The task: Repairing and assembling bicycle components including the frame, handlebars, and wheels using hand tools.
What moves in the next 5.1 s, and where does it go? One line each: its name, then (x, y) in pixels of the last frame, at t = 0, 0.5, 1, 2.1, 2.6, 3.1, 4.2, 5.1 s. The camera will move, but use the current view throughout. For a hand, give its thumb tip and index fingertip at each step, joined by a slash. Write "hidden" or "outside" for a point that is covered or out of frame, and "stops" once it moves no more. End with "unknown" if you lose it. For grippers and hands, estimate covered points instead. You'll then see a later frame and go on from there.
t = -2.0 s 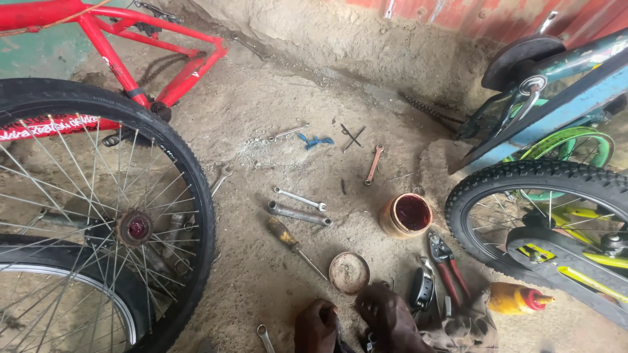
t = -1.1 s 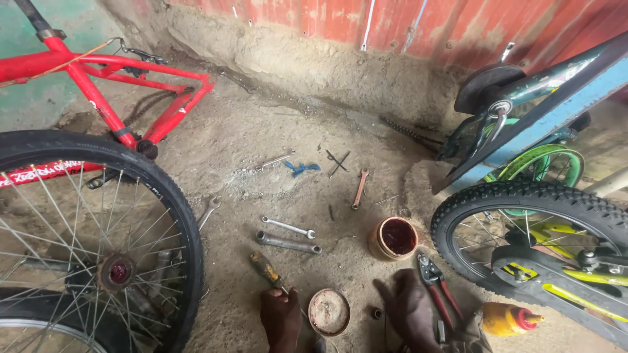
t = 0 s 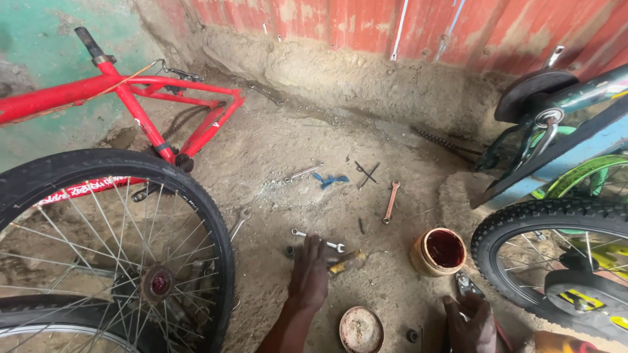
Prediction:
yellow-handled screwdriver: (334, 270) (306, 271) (288, 309) (307, 286) stops
small silver combination wrench: (320, 241) hidden hidden (290, 294) stops
grey tubular socket spanner: (312, 256) hidden hidden hidden (307, 307) stops
dark brown rag: outside outside outside outside outside (273, 344) stops
left hand: (314, 270)/(322, 243) (298, 296)/(287, 284) (302, 339)/(283, 334) outside outside outside outside outside
right hand: (448, 303)/(470, 300) (446, 308)/(451, 305) (439, 316)/(439, 310) outside/(479, 345) outside outside outside outside

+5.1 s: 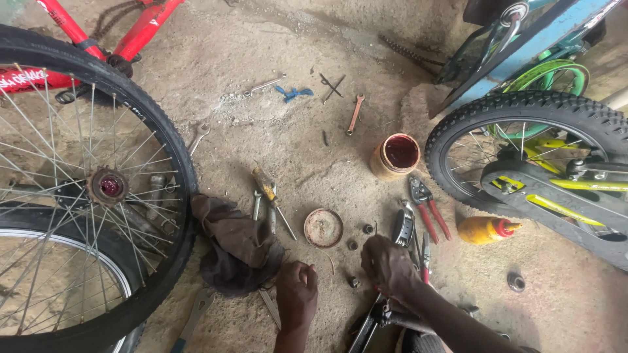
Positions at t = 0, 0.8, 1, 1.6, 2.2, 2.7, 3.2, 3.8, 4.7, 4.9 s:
large adjustable wrench: (370, 324) (370, 324) (384, 298) (388, 284) (340, 261) (282, 267) (281, 277) (270, 283) stops
dark metal seat post with clamp: (407, 321) (461, 325) (471, 321) (480, 297) (460, 280) stops
red-handled pliers: (426, 261) (426, 261) (444, 256) (469, 249) (461, 263) stops
short copper-coloured strip: hidden hidden hidden (376, 323) (373, 329) (360, 326) (363, 325) (368, 324) (358, 327) (359, 326)
left hand: (313, 268)/(310, 276) (379, 344)/(364, 315) (369, 335)/(360, 313) (364, 313)/(360, 304) (327, 289)/(319, 285) (283, 286)/(271, 284) (283, 293)/(270, 284) (315, 290)/(313, 284) (348, 346)/(349, 343) (350, 349)/(349, 348)
right hand: (359, 252)/(369, 254) (388, 300)/(376, 281) (416, 283)/(403, 280) (430, 260)/(442, 247) (382, 326)/(378, 332) (366, 339)/(363, 327) (357, 345)/(353, 333) (367, 267)/(364, 266) (375, 323)/(364, 324) (377, 331)/(368, 328)

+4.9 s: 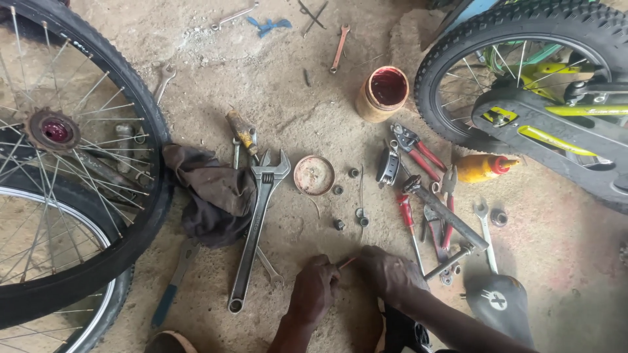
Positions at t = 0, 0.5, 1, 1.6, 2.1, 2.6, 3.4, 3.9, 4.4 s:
left hand: (337, 284)/(336, 283) (349, 292)/(348, 296) (346, 299)/(344, 300) (352, 284)/(343, 286) (325, 252)/(316, 254) (314, 227)/(322, 219) (335, 261)/(334, 254) (327, 251)/(321, 267) (330, 262)/(331, 261)
right hand: (364, 266)/(354, 264) (349, 269)/(345, 268) (357, 261)/(355, 260) (325, 192)/(330, 178) (363, 288)/(366, 290) (358, 288)/(353, 282) (332, 189)/(335, 188) (350, 232)/(351, 234) (352, 242)/(351, 244)

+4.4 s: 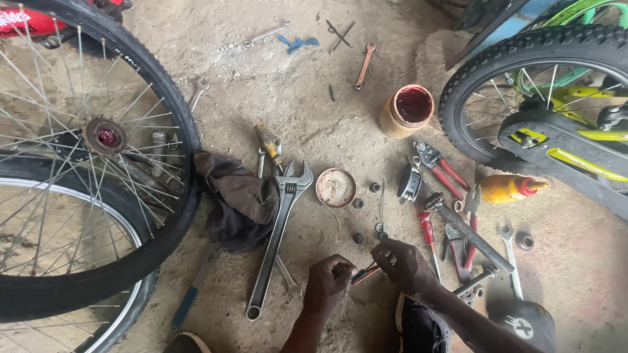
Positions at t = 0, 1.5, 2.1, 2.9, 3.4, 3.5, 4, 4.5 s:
dark brown rag: (237, 202) (237, 202) (237, 202) (237, 202) (239, 193) (239, 191) (237, 195) (216, 163)
dark metal seat post with clamp: (470, 233) (468, 229) (449, 233) (421, 239) (424, 233) (425, 232) (419, 227) (419, 227)
short copper-coloured strip: (366, 274) (375, 273) (377, 270) (380, 267) (379, 265) (379, 265) (379, 265) (364, 270)
left hand: (354, 274)/(355, 272) (360, 279)/(353, 273) (364, 279)/(356, 276) (365, 266)/(359, 270) (299, 220)/(273, 191) (296, 219)/(272, 195) (262, 207)/(256, 203) (158, 172)/(164, 158)
right hand: (377, 255)/(375, 257) (469, 248)/(464, 243) (451, 249)/(465, 259) (430, 257)/(428, 261) (413, 257)/(409, 263) (404, 257)/(402, 263) (368, 291)/(370, 290) (375, 270)/(374, 273)

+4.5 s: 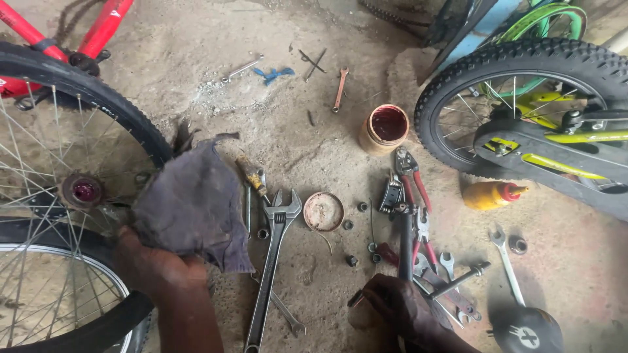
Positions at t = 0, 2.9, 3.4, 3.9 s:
spoked bicycle wheel with black tyre and greased sprocket hub: (81, 191) hidden hidden (187, 127)

